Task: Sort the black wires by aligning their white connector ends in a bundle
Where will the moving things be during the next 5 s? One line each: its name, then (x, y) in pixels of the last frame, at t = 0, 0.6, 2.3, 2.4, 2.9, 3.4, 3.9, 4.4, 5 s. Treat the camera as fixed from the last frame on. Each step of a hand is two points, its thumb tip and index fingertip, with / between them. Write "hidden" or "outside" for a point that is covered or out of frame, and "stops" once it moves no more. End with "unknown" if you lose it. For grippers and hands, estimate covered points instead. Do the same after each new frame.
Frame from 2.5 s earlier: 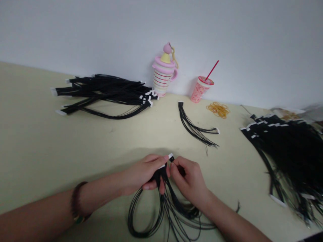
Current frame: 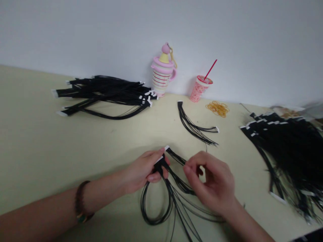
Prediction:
black wire harness with white connectors: (167, 180) (166, 176) (169, 173) (169, 173) (172, 172) (173, 176) (172, 174) (172, 174) (169, 176)
left hand: (167, 148)/(170, 163) (162, 145)/(168, 158) (166, 148)/(171, 162) (167, 150)/(171, 161) (167, 152)/(174, 156) (170, 159)/(174, 165) (167, 157)/(173, 162) (168, 157)/(174, 162) (166, 153)/(171, 162)
right hand: (184, 170)/(186, 174) (173, 166)/(174, 187) (183, 179)/(185, 183) (185, 179)/(188, 182) (173, 168)/(169, 169) (175, 169)/(172, 174) (176, 169)/(173, 173) (180, 171)/(178, 169) (237, 130)/(234, 128)

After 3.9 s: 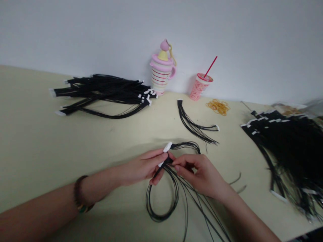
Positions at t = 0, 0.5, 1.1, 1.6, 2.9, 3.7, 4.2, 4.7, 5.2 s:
black wire harness with white connectors: (172, 173) (171, 173) (168, 175) (162, 175) (162, 175) (163, 175) (162, 183) (165, 177) (164, 168)
left hand: (167, 156)/(173, 161) (167, 156)/(174, 161) (166, 152)/(171, 161) (164, 149)/(168, 161) (161, 149)/(167, 160) (161, 149)/(168, 159) (169, 156)/(168, 173) (165, 149)/(170, 162) (160, 143)/(169, 151)
right hand: (176, 168)/(173, 172) (179, 170)/(177, 168) (237, 128)/(234, 127) (194, 152)/(193, 158) (179, 164)/(181, 174) (177, 164)/(179, 176) (173, 166)/(175, 175) (192, 145)/(193, 145) (175, 168)/(172, 172)

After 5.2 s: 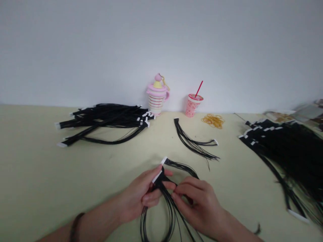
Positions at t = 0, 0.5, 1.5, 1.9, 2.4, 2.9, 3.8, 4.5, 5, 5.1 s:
black wire harness with white connectors: (168, 194) (168, 189) (163, 194) (161, 186) (161, 188) (161, 188) (162, 192) (164, 184) stops
left hand: (161, 166)/(170, 174) (161, 167)/(171, 173) (159, 167)/(168, 182) (159, 169)/(167, 185) (161, 169)/(167, 186) (161, 168)/(169, 186) (165, 169)/(170, 186) (159, 164)/(166, 174) stops
right hand: (178, 193)/(175, 198) (176, 189)/(174, 198) (195, 159)/(194, 164) (177, 183)/(178, 194) (175, 185)/(171, 199) (176, 183)/(175, 195) (173, 178)/(175, 188) (172, 189)/(171, 197) (170, 190)/(170, 200) (174, 190)/(166, 193)

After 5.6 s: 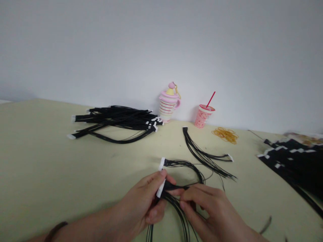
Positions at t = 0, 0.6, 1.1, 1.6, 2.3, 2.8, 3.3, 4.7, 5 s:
black wire harness with white connectors: (170, 196) (171, 198) (171, 198) (173, 201) (175, 200) (171, 203) (168, 207) stops
left hand: (165, 171)/(172, 182) (167, 172)/(173, 184) (169, 176)/(175, 188) (173, 181)/(178, 189) (173, 179)/(178, 192) (172, 178)/(176, 191) (165, 169)/(172, 188) (168, 172)/(169, 201) (168, 172)/(169, 200)
right hand: (184, 202)/(176, 205) (181, 206)/(175, 213) (180, 207)/(170, 208) (178, 201)/(181, 216) (180, 197)/(185, 208) (255, 147)/(255, 147) (249, 150)/(244, 153) (186, 203)/(192, 215) (186, 202)/(190, 214)

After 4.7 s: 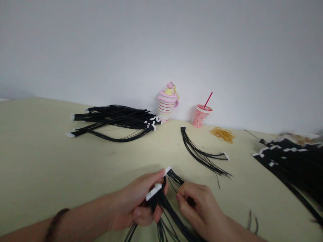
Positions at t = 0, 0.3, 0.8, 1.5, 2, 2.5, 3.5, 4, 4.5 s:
black wire harness with white connectors: (163, 204) (162, 203) (163, 216) (163, 200) (167, 196) (167, 194) (164, 204) (162, 199) (162, 200)
left hand: (165, 169)/(165, 196) (165, 169)/(166, 196) (171, 175)/(173, 203) (164, 166)/(168, 187) (163, 166)/(170, 184) (166, 169)/(170, 184) (164, 169)/(171, 187) (164, 169)/(168, 188) (163, 168)/(168, 188)
right hand: (182, 199)/(187, 209) (181, 198)/(186, 209) (179, 196)/(184, 209) (178, 217)/(183, 232) (179, 209)/(178, 219) (189, 214)/(180, 218) (188, 184)/(190, 197) (188, 199)/(195, 211) (185, 197)/(192, 210)

